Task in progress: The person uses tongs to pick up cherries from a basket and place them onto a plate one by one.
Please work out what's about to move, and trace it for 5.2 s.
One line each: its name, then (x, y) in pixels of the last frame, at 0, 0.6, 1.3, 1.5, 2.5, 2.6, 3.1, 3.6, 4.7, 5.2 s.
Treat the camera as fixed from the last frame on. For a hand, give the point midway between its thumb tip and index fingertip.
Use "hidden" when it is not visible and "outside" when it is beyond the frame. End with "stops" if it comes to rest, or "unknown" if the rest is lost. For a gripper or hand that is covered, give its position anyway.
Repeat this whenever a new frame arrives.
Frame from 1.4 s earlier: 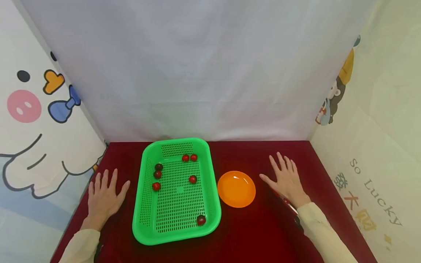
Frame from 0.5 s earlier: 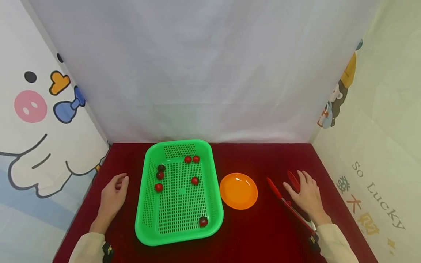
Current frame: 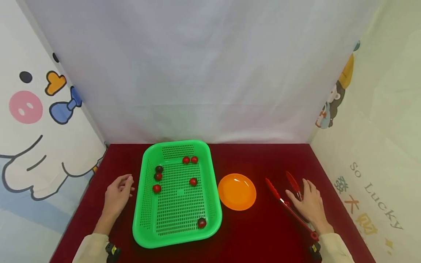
red and steel tongs: (293, 203) (293, 203) (293, 203) (293, 202) (293, 199) (293, 197) (292, 194) (289, 190) (280, 184) (269, 183)
left hand: (134, 173) (139, 175) (142, 179) stops
right hand: (288, 183) (287, 189) (284, 194) (283, 195) (285, 190) (285, 189) (283, 185) (279, 181) (267, 175) (257, 176)

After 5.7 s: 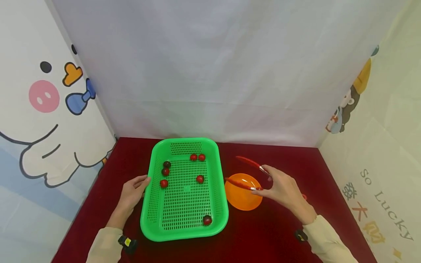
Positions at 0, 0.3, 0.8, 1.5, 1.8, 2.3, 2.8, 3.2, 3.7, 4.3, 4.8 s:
red and steel tongs: (264, 183) (258, 184) (248, 188) (238, 196) (236, 198) (230, 204) (226, 206) (223, 207) (226, 204) (229, 201) (233, 200)
dark red cherry: (207, 220) (207, 220) (207, 220) (207, 220) (207, 220) (207, 220) (207, 220) (207, 220) (206, 213) (203, 204) (203, 197)
right hand: (252, 178) (245, 179) (237, 185) (228, 194) (225, 197) (220, 204) (219, 209) (218, 210) (220, 209) (220, 202) (222, 198)

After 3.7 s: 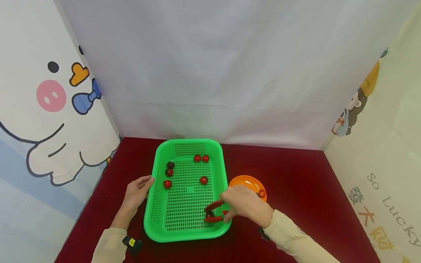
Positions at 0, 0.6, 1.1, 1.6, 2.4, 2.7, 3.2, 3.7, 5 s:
red and steel tongs: (230, 206) (233, 202) (236, 202) (243, 198) (255, 194) (263, 196) (272, 200) (276, 203) (280, 208)
dark red cherry: (210, 215) (207, 206) (206, 198) (212, 187) (228, 177) (237, 177) (247, 180) (252, 184) (260, 194)
right hand: (224, 211) (223, 204) (226, 200) (233, 195) (246, 190) (254, 191) (261, 194) (265, 198) (268, 202)

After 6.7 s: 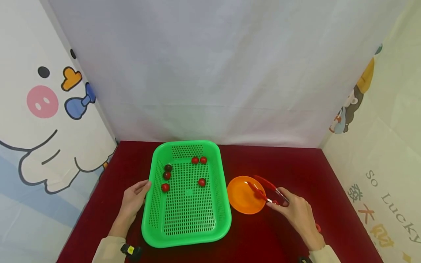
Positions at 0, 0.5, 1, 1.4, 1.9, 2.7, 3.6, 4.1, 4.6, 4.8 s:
red and steel tongs: (278, 199) (273, 191) (266, 184) (261, 180) (254, 178) (238, 174) (227, 177) (221, 179) (219, 181) (219, 181)
right hand: (266, 194) (261, 187) (255, 182) (249, 177) (242, 175) (227, 173) (217, 175) (213, 179) (211, 182) (212, 184)

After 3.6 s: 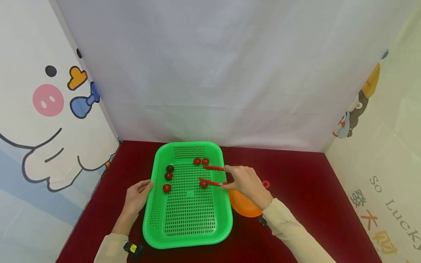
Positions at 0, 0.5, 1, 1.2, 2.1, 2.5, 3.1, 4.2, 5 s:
red and steel tongs: (228, 179) (223, 181) (220, 183) (220, 183) (222, 183) (222, 183) (229, 182) (243, 181) (260, 187)
red cherry: (204, 184) (204, 184) (204, 184) (204, 184) (203, 182) (203, 182) (207, 178) (221, 173) (240, 175)
right hand: (219, 177) (215, 181) (212, 184) (213, 185) (214, 184) (215, 184) (220, 183) (232, 180) (249, 185)

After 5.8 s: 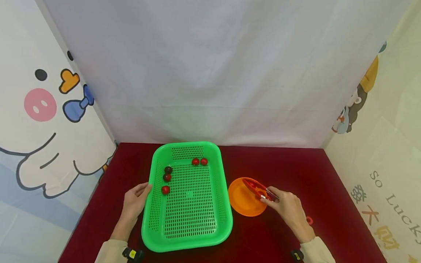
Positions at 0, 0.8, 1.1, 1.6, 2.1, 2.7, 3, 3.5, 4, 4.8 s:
red and steel tongs: (270, 196) (270, 197) (270, 197) (269, 196) (269, 196) (268, 197) (268, 193) (264, 184) (257, 177) (240, 174)
right hand: (258, 192) (259, 192) (258, 192) (258, 192) (258, 191) (257, 193) (256, 189) (254, 179) (248, 172) (231, 173)

